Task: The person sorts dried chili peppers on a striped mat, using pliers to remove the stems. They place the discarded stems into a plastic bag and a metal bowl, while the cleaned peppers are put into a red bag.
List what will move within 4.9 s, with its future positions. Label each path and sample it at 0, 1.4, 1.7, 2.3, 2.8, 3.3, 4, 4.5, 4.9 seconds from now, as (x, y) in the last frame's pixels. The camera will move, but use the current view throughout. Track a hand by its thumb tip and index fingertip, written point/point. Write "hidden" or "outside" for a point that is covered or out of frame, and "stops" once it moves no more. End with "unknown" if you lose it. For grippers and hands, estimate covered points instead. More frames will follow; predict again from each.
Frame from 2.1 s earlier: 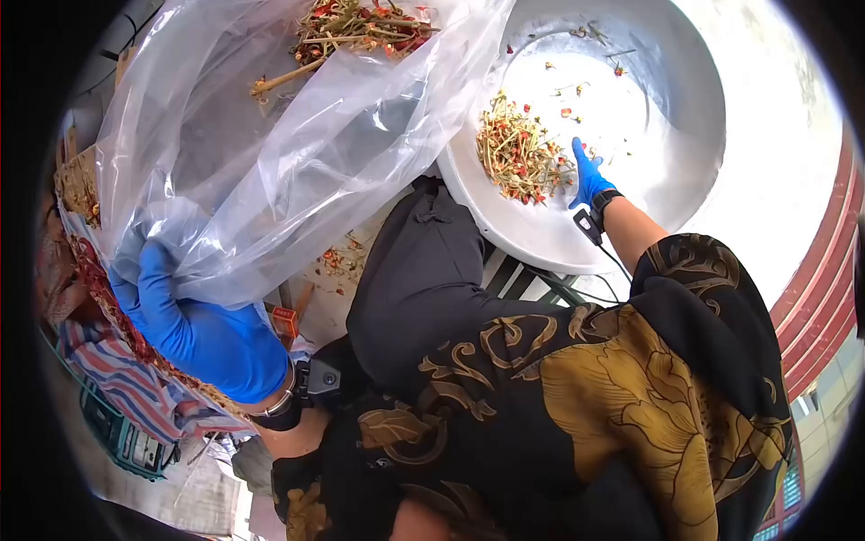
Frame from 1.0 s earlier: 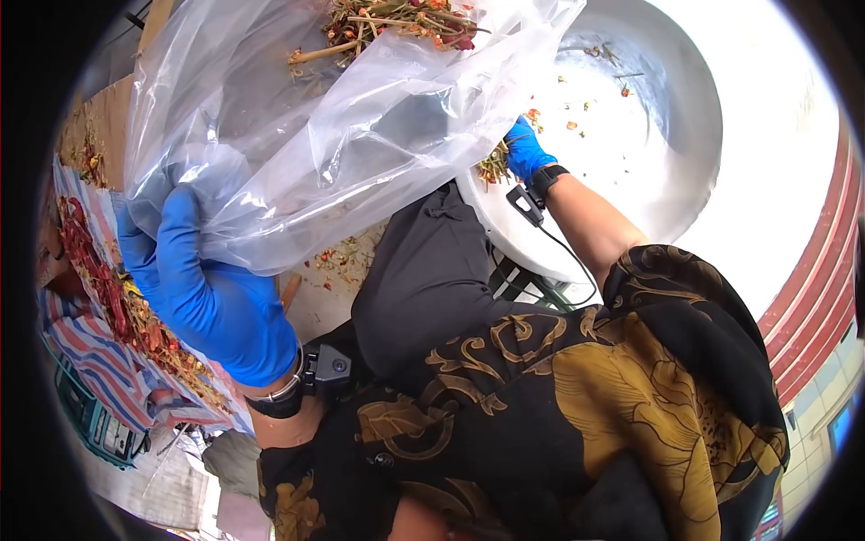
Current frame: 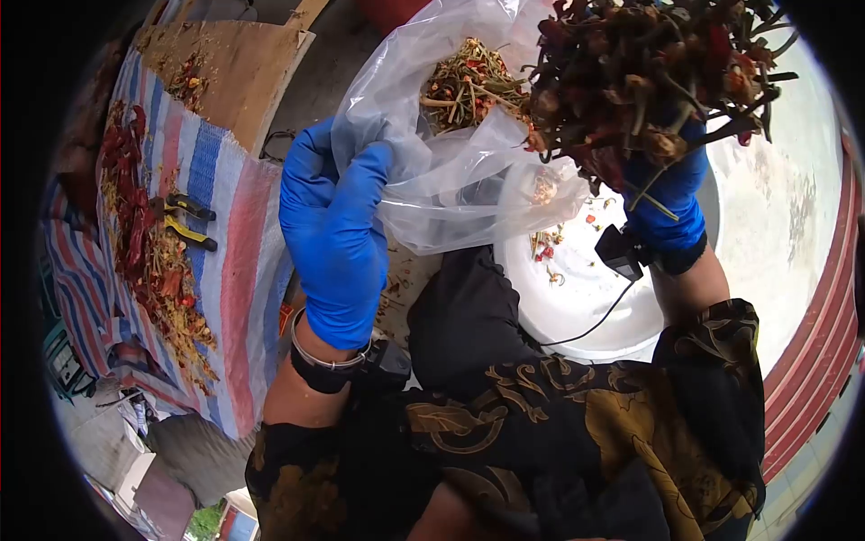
clear plastic bag: (453, 135) (381, 144) (370, 157) (366, 152) (361, 165) (379, 171) (430, 151) (460, 98) (446, 80)
small bunch of chili stems: (546, 243) (546, 243) (546, 243) (546, 243) (546, 243) (540, 233) (532, 219) (544, 195) hidden
left hand: (374, 154)/(356, 122) (302, 136)/(308, 106) (324, 126)/(313, 94) (306, 142)/(310, 107) (311, 157)/(299, 118) (330, 162)/(322, 121) (320, 158)/(309, 127) (321, 157)/(312, 143) (312, 158)/(305, 147)
right hand: (628, 110)/(636, 71) (658, 197)/(653, 208) (599, 135)/(618, 137) (602, 192)/(621, 186) (585, 224)/(593, 229) (513, 205)/(541, 206) (534, 196)/(530, 187) (631, 145)/(595, 109) (461, 62)/(448, 51)

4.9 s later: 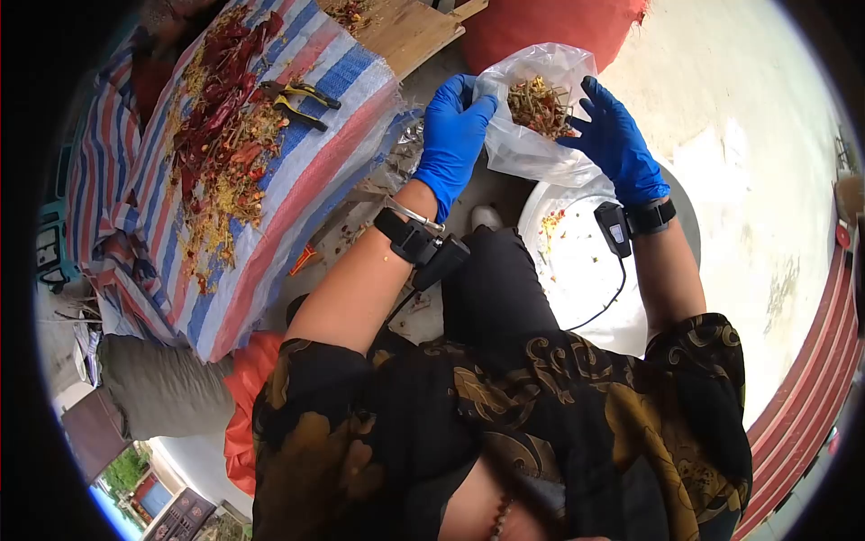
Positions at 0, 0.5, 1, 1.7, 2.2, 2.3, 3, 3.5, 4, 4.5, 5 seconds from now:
clear plastic bag: (538, 115) (541, 97) (568, 101) (480, 140) stops
bunch of dried red chilies: hidden hidden hidden hidden hidden hidden hidden hidden (187, 174) (163, 223) (175, 240)
left hand: (493, 98)/(490, 88) (457, 84)/(454, 77) (376, 126)/(388, 120) (149, 454)/(136, 432) (133, 485)/(123, 477) (132, 422)/(121, 406) (188, 233)/(186, 224) (173, 238)/(171, 233) (175, 238)/(172, 232) (161, 235)/(162, 218) (170, 233)/(170, 228)
right hand: (602, 89)/(583, 83) (616, 116)/(603, 98) (683, 100)/(676, 82) (642, 198)/(628, 141) (220, 421)/(178, 398) (193, 389)/(167, 359) (204, 145)/(191, 130) (200, 179)/(187, 177) (189, 166)/(179, 160) (161, 228)/(157, 205) (216, 185)/(190, 188)

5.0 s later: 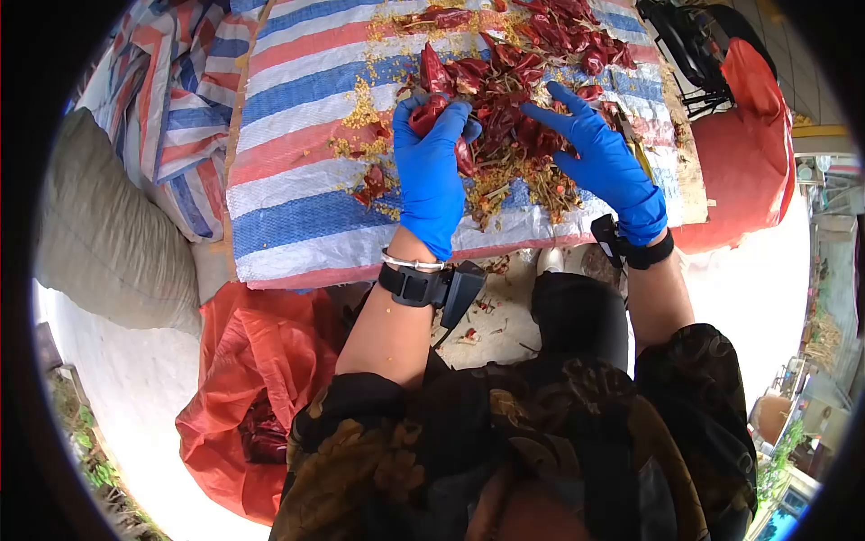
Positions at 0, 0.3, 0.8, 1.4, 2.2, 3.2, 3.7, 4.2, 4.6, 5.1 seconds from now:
bunch of dried red chilies: (435, 119) (458, 121) (427, 114) (459, 119) (510, 160) (485, 136) (454, 113) (475, 120) (468, 115) (443, 108)
left hand: (455, 108)/(441, 95) (489, 115)/(473, 93) (452, 105)/(451, 90) (501, 123)/(483, 112) (547, 175)/(538, 153) (514, 145)/(512, 129) (486, 106)/(480, 99) (513, 124)/(499, 103) (503, 120)/(487, 100) (481, 111)/(462, 94)
right hand: (559, 149)/(537, 110) (566, 124)/(570, 96) (550, 131)/(530, 103) (519, 131)/(511, 109) (571, 157)/(561, 157) (529, 132)/(528, 124) (526, 133)/(519, 112) (543, 129)/(539, 115) (555, 114)/(561, 75) (526, 135)/(533, 95)

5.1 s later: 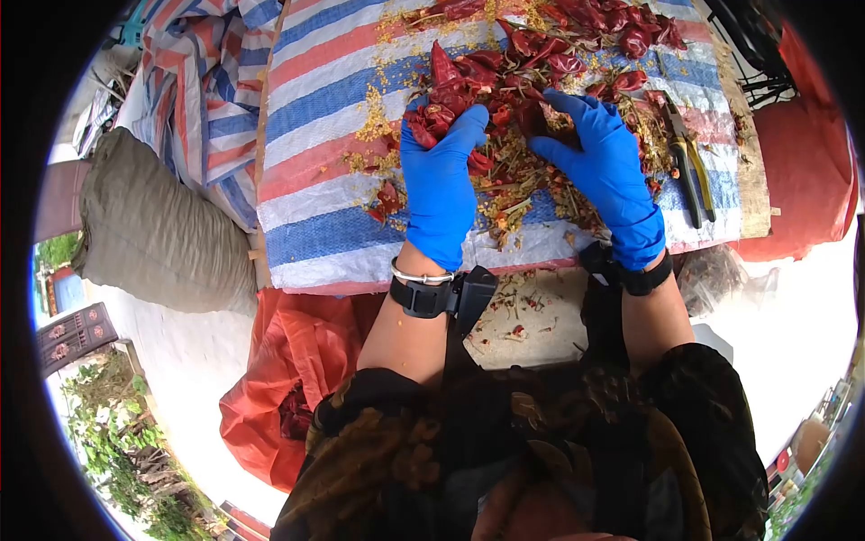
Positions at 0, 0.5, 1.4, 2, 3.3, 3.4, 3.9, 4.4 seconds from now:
bunch of dried red chilies: (438, 122) (447, 130) (522, 142) (516, 153) (424, 84) (434, 74) (458, 97) (502, 154)
left hand: (481, 120)/(460, 102) (493, 124)/(477, 102) (557, 169)/(534, 123) (554, 171)/(550, 137) (454, 79)/(447, 65) (464, 77)/(457, 65) (513, 101)/(488, 64) (550, 147)/(540, 120)
right hand: (547, 139)/(550, 91) (536, 145)/(539, 97) (564, 124)/(561, 122) (618, 102)/(596, 95) (526, 141)/(516, 105) (528, 138)/(519, 104) (569, 122)/(564, 93) (578, 120)/(564, 96)

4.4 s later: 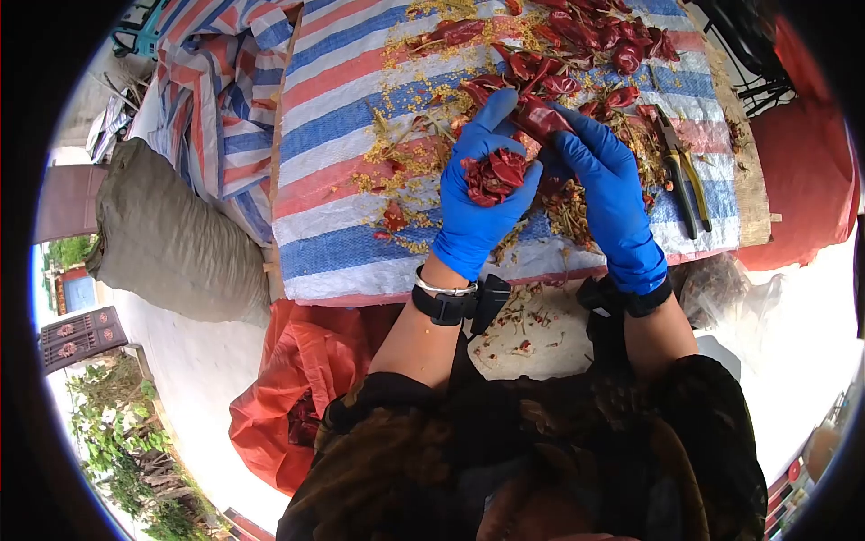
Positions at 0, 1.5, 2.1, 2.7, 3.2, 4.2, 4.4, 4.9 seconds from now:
bunch of dried red chilies: (493, 176) (513, 164) (527, 175) (534, 179) (538, 176) (532, 189) (542, 202) (457, 156)
left hand: (539, 167)/(526, 143) (550, 177)/(528, 144) (560, 191)/(543, 158) (568, 195)/(551, 163) (574, 193)/(563, 160) (560, 195)/(551, 167) (567, 201)/(561, 173) (457, 134)/(461, 123)
right hand: (564, 140)/(552, 118) (581, 141)/(573, 137) (581, 147)/(573, 137) (600, 145)/(589, 141) (607, 140)/(598, 131) (579, 145)/(567, 142) (582, 149)/(567, 149) (583, 144)/(582, 110)

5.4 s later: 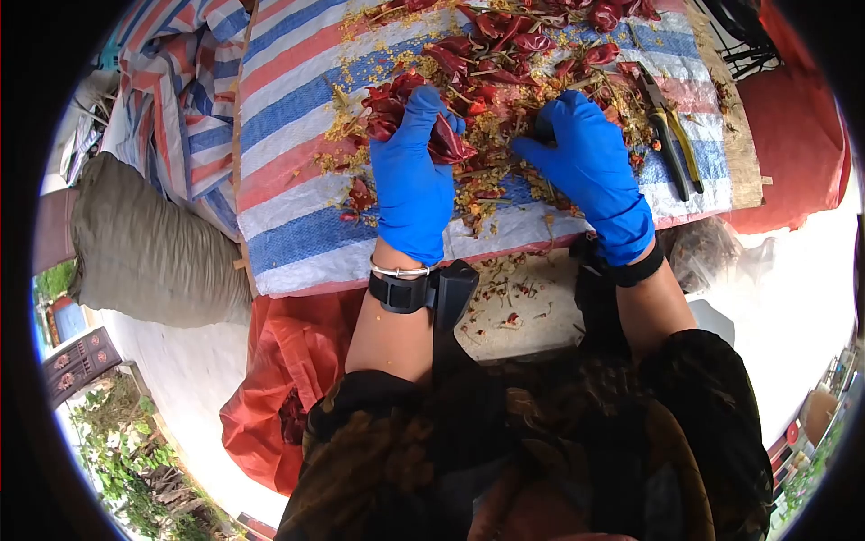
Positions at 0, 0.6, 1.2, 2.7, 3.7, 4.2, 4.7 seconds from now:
bunch of dried red chilies: (412, 116) (446, 114) (407, 108) (478, 128) (345, 123) (338, 129) (349, 127)
left hand: (416, 97)/(420, 89) (480, 114)/(479, 79) (434, 99)/(429, 86) (516, 153)/(482, 101) (357, 103)/(338, 98) (351, 109)/(334, 107) (363, 104)/(352, 96)
right hand: (522, 139)/(551, 136) (542, 106)/(535, 98) (517, 112)/(504, 88) (545, 111)/(524, 116) (489, 138)/(478, 106) (430, 71)/(439, 67) (424, 82)/(411, 76)

